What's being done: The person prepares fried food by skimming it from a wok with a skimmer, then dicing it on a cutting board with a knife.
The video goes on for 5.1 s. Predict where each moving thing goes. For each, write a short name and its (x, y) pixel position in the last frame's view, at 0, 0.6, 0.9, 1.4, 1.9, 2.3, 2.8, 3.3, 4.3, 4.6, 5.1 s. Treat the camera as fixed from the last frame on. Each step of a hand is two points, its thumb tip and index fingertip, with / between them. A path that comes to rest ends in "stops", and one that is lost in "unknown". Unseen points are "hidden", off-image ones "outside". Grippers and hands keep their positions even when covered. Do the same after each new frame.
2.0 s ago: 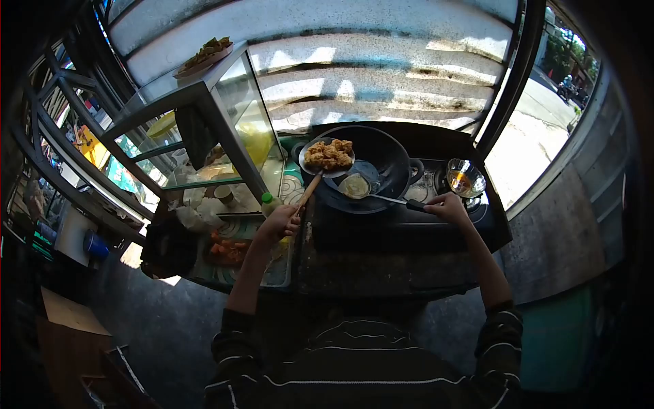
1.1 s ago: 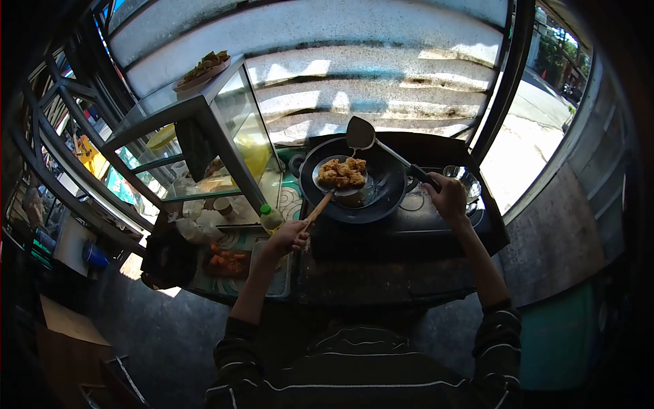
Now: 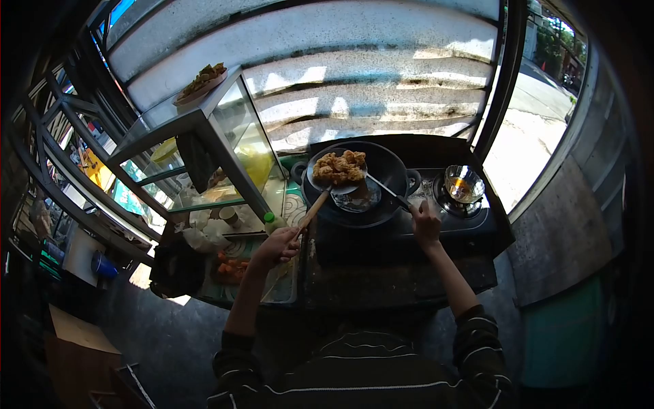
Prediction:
wooden-handled skimmer with fried food: (333, 180) (337, 182) (335, 184) (337, 191) (353, 194) (354, 190) (357, 184) (351, 188) (353, 169) (354, 193) (357, 189)
black-handled metal spatula: (380, 185) (377, 199) stops
left hand: (296, 227)/(306, 231) (293, 226)/(301, 232) (291, 230)/(297, 236) (309, 247)/(316, 251) (338, 252)/(345, 253) (337, 248)/(345, 250) (338, 245)/(345, 246) (333, 245)/(341, 246) (330, 236)/(340, 236) (333, 247)/(341, 249) unknown
right hand: (417, 213)/(413, 209) (406, 232)/(408, 219) (432, 249)/(444, 232) (469, 312)/(477, 308) (484, 312)/(491, 306) (477, 328)/(482, 325) (471, 333)/(474, 331) (467, 334)/(470, 332) (466, 333)/(469, 333) (466, 332)/(469, 331) (463, 337)/(467, 335)

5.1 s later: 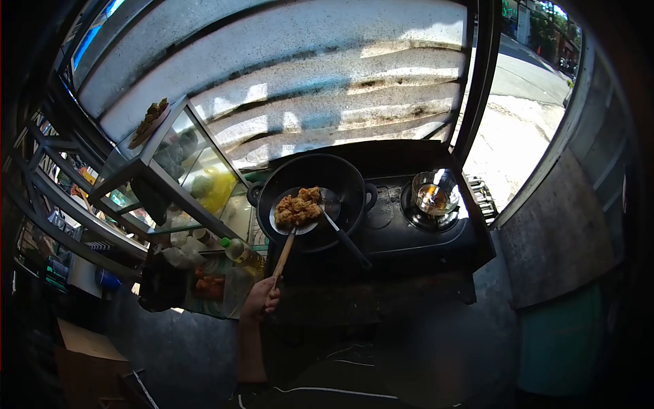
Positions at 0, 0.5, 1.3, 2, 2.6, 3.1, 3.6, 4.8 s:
wooden-handled skimmer with fried food: (292, 219) (293, 216) (295, 218) (419, 176) (439, 192) (437, 194) (437, 192) (433, 182)
right hand: (438, 353)/(443, 351) (441, 351)/(446, 349) (440, 350)/(444, 348) (445, 359)/(449, 358) (446, 369)/(450, 370) (451, 356)/(455, 354) (453, 219)/(448, 220) (449, 206)/(447, 211)

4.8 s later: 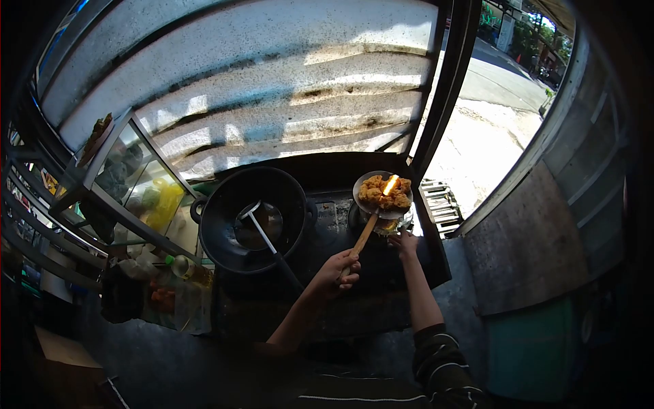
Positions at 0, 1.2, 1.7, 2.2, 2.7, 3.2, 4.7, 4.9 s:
left hand: (357, 255)/(358, 255) (357, 261)/(368, 265) (344, 358)/(350, 345) (196, 373)/(213, 368) (138, 370)/(143, 366) (132, 336)/(135, 334) (163, 304)/(164, 296) (162, 306)/(161, 295)
right hand: (401, 225)/(399, 229) (390, 306)/(384, 305) (318, 331)/(300, 337) (206, 387)/(199, 374) (164, 360)/(162, 353) (158, 307)/(160, 297) (172, 326)/(179, 328) (174, 326)/(180, 328)

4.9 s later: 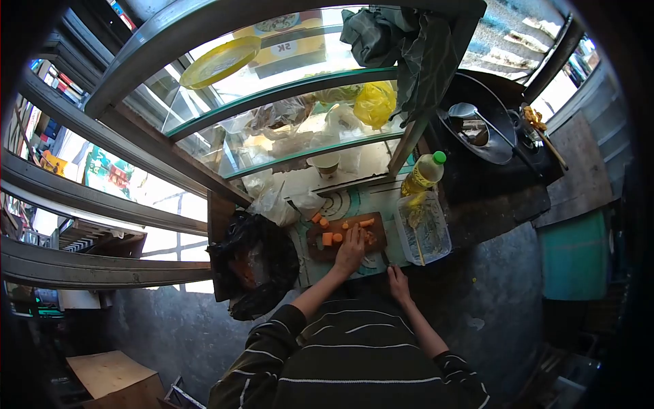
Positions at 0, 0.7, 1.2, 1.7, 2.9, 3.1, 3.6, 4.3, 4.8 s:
kitchen knife: (386, 259) (372, 256) (364, 249) (265, 260) (374, 251) (360, 248) (324, 217) (354, 210) (350, 215)
bunch of carrot peelings: (368, 237) (363, 240) (353, 237) (239, 276) hidden hidden hidden hidden hidden
left hand: (361, 246)/(361, 229) (359, 244)/(362, 233) (346, 240)/(347, 230) (238, 273)/(232, 267) (364, 239)/(362, 233) (348, 239)/(346, 231) (233, 271)/(228, 272) (242, 263)/(240, 263) (335, 243)/(333, 234)
right hand: (390, 268)/(390, 269) (378, 265)/(378, 264) (371, 266)/(370, 265) (292, 278)/(287, 262) (382, 262)/(383, 261) (371, 264)/(372, 261) (326, 244)/(334, 237) (349, 235)/(351, 228) (345, 244)/(348, 237)

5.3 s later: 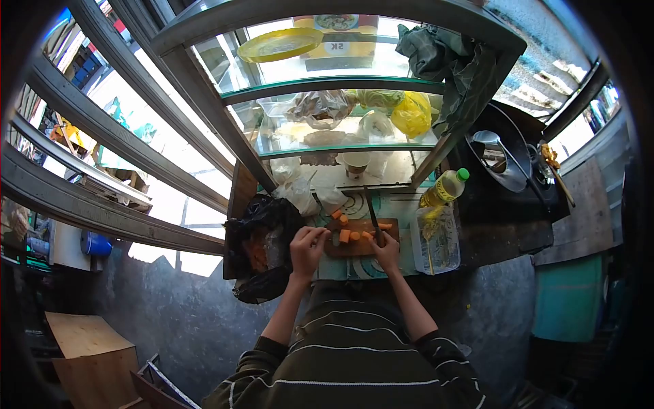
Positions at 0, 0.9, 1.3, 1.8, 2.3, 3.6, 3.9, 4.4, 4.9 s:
kitchen knife: (373, 217) (373, 208) (276, 212) (272, 246) (230, 224) (229, 263) (227, 260) (227, 272) (230, 272)
long carrot piece: (385, 227) (366, 231) (284, 250) (249, 248) (255, 255) (239, 246) (240, 252) (240, 259) (240, 260)
left hand: (325, 234)/(322, 230) (260, 242)/(253, 238) (279, 250)/(289, 243) (246, 254)/(251, 242) (243, 258)/(255, 250) (230, 253)/(244, 250) (232, 260)/(241, 256) stops
right hand: (370, 239)/(373, 235) (369, 230)/(369, 230) (292, 242)/(287, 239) (261, 251)/(259, 246) (247, 248)/(243, 234) (258, 271)/(237, 251) (254, 272)/(235, 254) (251, 277)/(239, 253) (254, 280)/(240, 257)

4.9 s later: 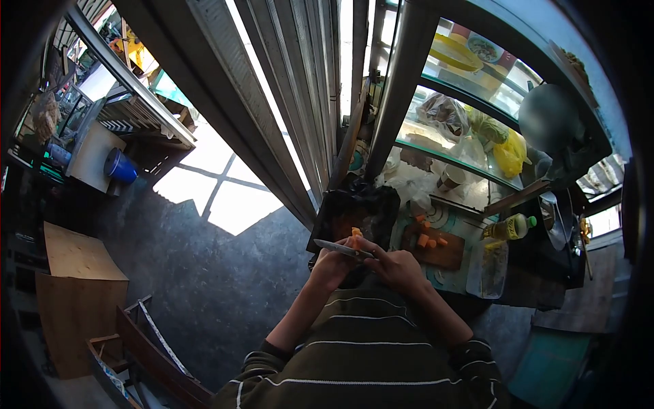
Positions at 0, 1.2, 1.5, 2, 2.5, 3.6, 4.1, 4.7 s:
kitchen knife: (343, 248) (342, 238) (343, 235) (346, 222) (352, 207) (332, 240) (335, 234) (339, 219)
left hand: (345, 239)/(359, 238) (345, 242)/(355, 243) (348, 242)/(359, 243) (343, 238)/(357, 238) (337, 233)/(349, 228) (337, 234)/(349, 231) (341, 242)/(352, 240) (340, 239)/(351, 237)
right hand: (368, 264)/(363, 236) (368, 253)/(364, 225) (370, 252)/(364, 224) (368, 246)/(361, 225) (370, 229)/(366, 212) (357, 253)/(357, 220) (361, 248)/(358, 218) (361, 235)/(353, 217)

